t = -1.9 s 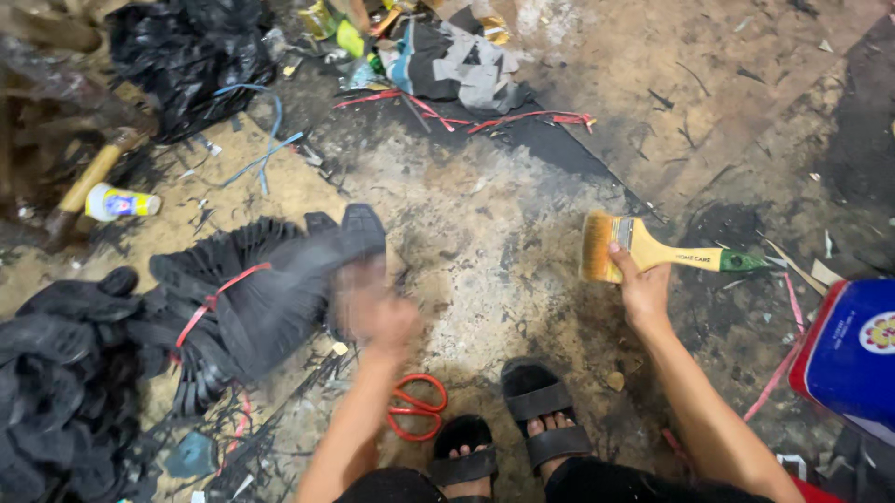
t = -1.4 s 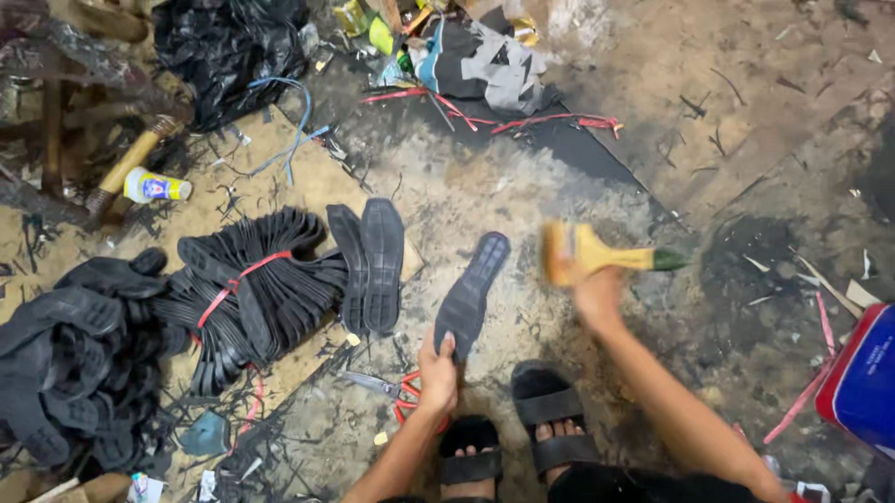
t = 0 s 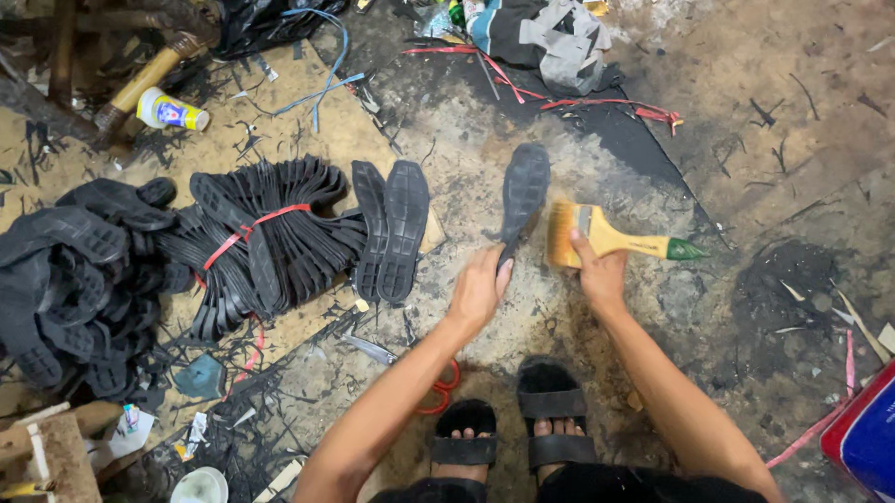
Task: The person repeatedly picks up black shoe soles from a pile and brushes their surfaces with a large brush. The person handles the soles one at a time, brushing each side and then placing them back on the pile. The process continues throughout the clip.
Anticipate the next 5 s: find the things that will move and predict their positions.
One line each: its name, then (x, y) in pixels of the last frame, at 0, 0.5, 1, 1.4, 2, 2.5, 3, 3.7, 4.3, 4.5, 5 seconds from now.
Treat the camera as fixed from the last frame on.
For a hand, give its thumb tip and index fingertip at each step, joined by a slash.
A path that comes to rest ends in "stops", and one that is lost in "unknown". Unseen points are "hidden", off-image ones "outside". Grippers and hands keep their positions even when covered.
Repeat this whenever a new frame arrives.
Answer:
large yellow brush with green tip: (606, 239) (512, 301) (524, 251) (574, 193) (609, 216) (616, 245) (607, 254) (595, 263) (619, 271) (539, 303) (517, 284)
black shoe sole: (520, 204) (516, 261) (512, 268) (515, 265) (515, 262) (351, 204) hidden hidden hidden hidden hidden
black shoe sole: (401, 231) (401, 231) (401, 231) (401, 231) (401, 231) (401, 231) (401, 231) (415, 226) (530, 268) stops
left hand: (509, 269)/(502, 246) (486, 355)/(481, 321) (484, 362)/(487, 324) (477, 365)/(482, 327) (497, 343)/(489, 314) (314, 251)/(329, 243) (260, 276)/(237, 259) (412, 271)/(403, 252) (492, 331)/(490, 305) (493, 360)/(497, 323) (492, 361)/(497, 324)
right hand: (573, 231)/(578, 230) (506, 295)/(509, 278) (517, 268)/(513, 256) (546, 213)/(552, 201) (579, 219)/(582, 207) (586, 242)/(596, 235) (575, 253)/(584, 241) (564, 266)/(571, 267) (586, 268)/(595, 265) (533, 306)/(541, 286) (535, 285)/(532, 257)

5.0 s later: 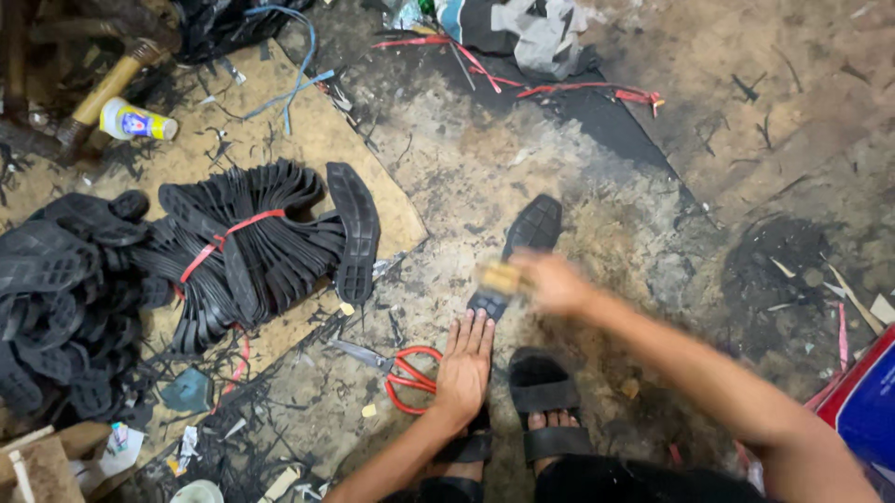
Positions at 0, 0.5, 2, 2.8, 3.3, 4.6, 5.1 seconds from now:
large yellow brush with green tip: (503, 277) (560, 189) (485, 278) (486, 241) (607, 232) (510, 268) (598, 213)
black shoe sole: (517, 257) (516, 259) (495, 221) (498, 224) (499, 223) (484, 279) (516, 223)
left hand: (482, 356)/(486, 318) (483, 358)/(486, 319) (483, 330)/(483, 296) (481, 334)/(483, 298) (500, 283)/(469, 243) (457, 313)/(457, 299) (475, 285)/(480, 252)
right hand: (522, 276)/(517, 248) (542, 222)/(547, 210) (489, 276)/(489, 258) (482, 232)/(473, 222) (573, 226)/(581, 224) (505, 264)/(512, 242) (568, 204)/(575, 198)

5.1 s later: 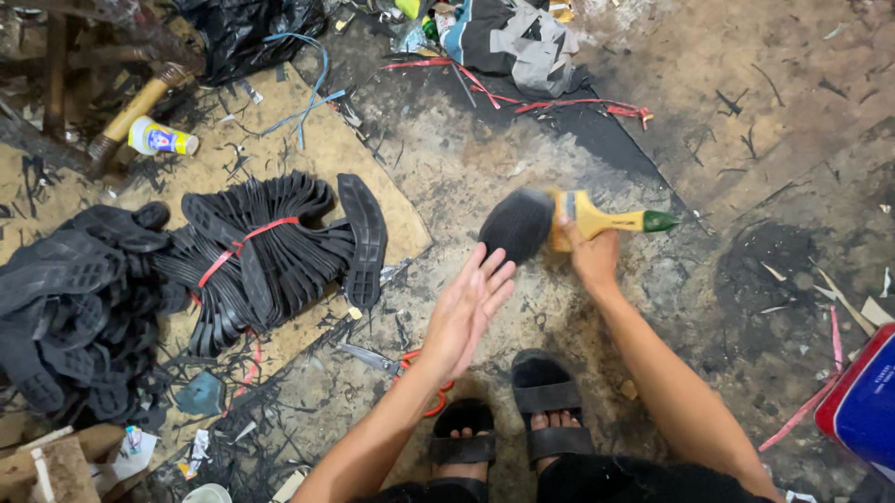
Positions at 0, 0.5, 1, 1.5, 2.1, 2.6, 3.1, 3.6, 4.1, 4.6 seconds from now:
large yellow brush with green tip: (593, 221) (507, 250) (542, 152) (513, 212) (611, 229) (594, 232) (592, 251) (588, 262) (484, 291) (516, 215)
black shoe sole: (515, 228) (505, 223) (505, 227) (505, 229) (425, 187) hidden hidden hidden hidden hidden
black shoe sole: (365, 240) (365, 240) (365, 240) (365, 240) (365, 240) (365, 240) (396, 239) (502, 254) (503, 250) (496, 258)
left hand: (477, 287)/(482, 256) (485, 324)/(486, 290) (481, 330)/(486, 293) (486, 324)/(488, 292) (376, 229)/(385, 224) (273, 274)/(264, 261) (414, 271)/(408, 249) (479, 328)/(479, 296) (478, 351)/(480, 317) (477, 353)/(480, 318)
right hand: (564, 212)/(572, 207) (503, 249)/(497, 233) (523, 182)/(531, 171) (511, 223)/(511, 207) (580, 226)/(589, 218) (560, 232)/(571, 218) (559, 255)/(569, 251) (557, 279)/(565, 276) (499, 268)/(499, 258) (505, 241)/(504, 231)

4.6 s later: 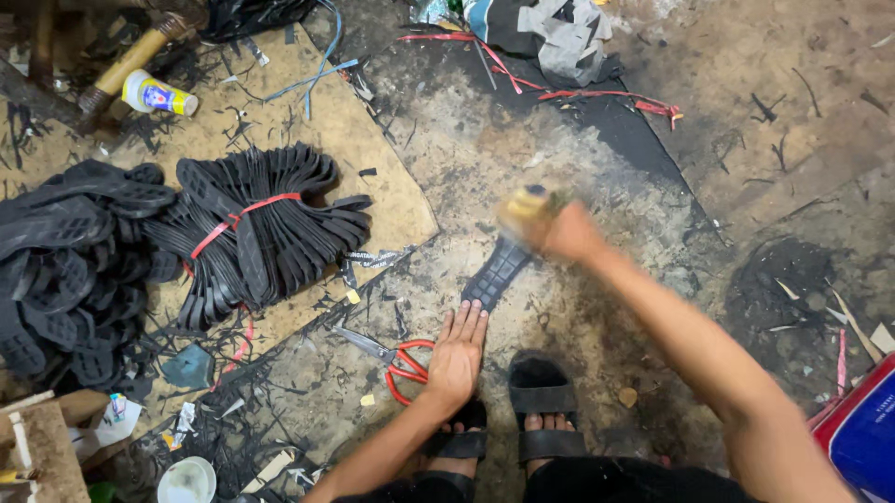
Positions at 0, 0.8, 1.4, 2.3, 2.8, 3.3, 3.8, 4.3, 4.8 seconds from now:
large yellow brush with green tip: (529, 208) (638, 239) (569, 247) (496, 277) (607, 229) (709, 236) (678, 231) (562, 186) (625, 227)
black shoe sole: (506, 254) (528, 227) (508, 250) (513, 239) (514, 242) (111, 170) (513, 243) (476, 284) (504, 224)
left hand: (475, 346)/(480, 311) (545, 230)/(522, 214) (482, 329)/(474, 289) (482, 339)/(485, 305) (497, 303)/(473, 261) (219, 218)/(166, 212) (484, 301)/(495, 280) (457, 321)/(460, 300) (490, 315)/(487, 274)
right hand: (514, 235)/(514, 223) (606, 227)/(631, 221) (539, 255)/(548, 242) (504, 264)/(501, 242) (575, 216)/(587, 215) (671, 221)/(681, 213) (633, 220)/(652, 211) (539, 207)/(552, 204) (583, 218)/(593, 219)

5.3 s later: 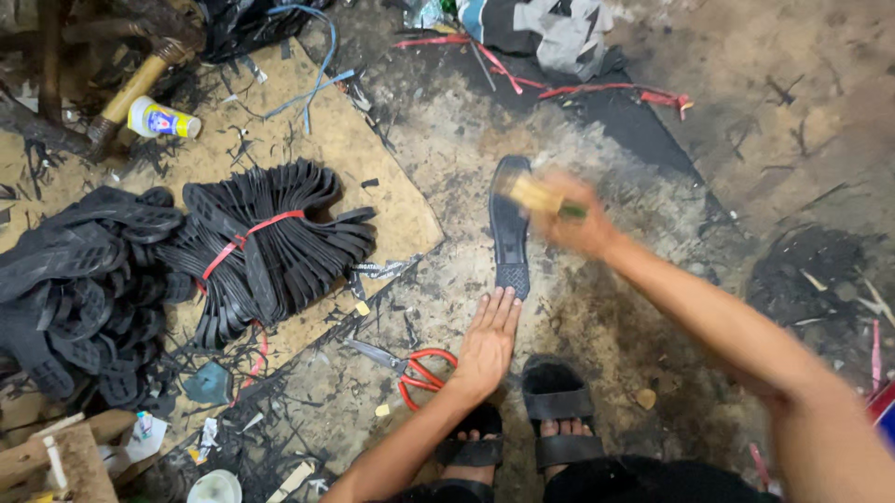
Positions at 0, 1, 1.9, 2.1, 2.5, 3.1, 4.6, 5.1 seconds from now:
large yellow brush with green tip: (540, 198) (535, 233) (609, 259) (595, 259) (545, 292) (361, 423) stops
black shoe sole: (510, 228) (512, 229) (357, 188) (62, 212) hidden hidden hidden hidden
red-handled scissors: (407, 369) (407, 369) (407, 369) (407, 369) (407, 369) (416, 358) (337, 266) (385, 345)
left hand: (508, 335)/(515, 300) (505, 336)/(514, 301) (309, 222)/(323, 221) (93, 302)/(106, 280) (251, 307)/(236, 290) (251, 245)/(232, 229) (262, 226)/(237, 213) (269, 231)/(244, 217)
right hand: (541, 208)/(541, 202) (524, 258)/(525, 239) (581, 252)/(593, 237) (565, 256)/(573, 244) (518, 308)/(526, 303) (456, 370)/(437, 351) (326, 246)/(343, 290) (418, 378)/(412, 359)

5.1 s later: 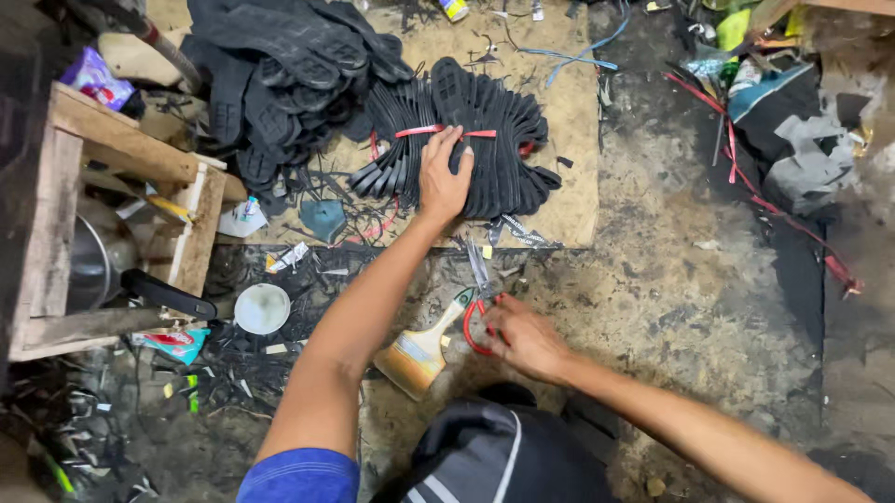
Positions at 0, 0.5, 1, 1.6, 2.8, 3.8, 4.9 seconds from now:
large yellow brush with green tip: (424, 348) (424, 351) (419, 348) (681, 366) (741, 299) (639, 320) (765, 384)
black shoe sole: hidden hidden hidden (435, 201) (628, 315) (631, 313) (643, 329)
left hand: (470, 148)/(461, 123) (461, 155)/(453, 138) (470, 67)/(452, 57) (448, 175)/(430, 146) (550, 371)/(573, 351) (547, 370)/(570, 352) (594, 348)/(602, 317)
right hand: (489, 346)/(490, 327) (427, 365)/(458, 309) (408, 375)/(445, 321) (653, 391)/(676, 403) (678, 301)/(684, 301) (621, 313)/(624, 294) (716, 348)/(721, 350)

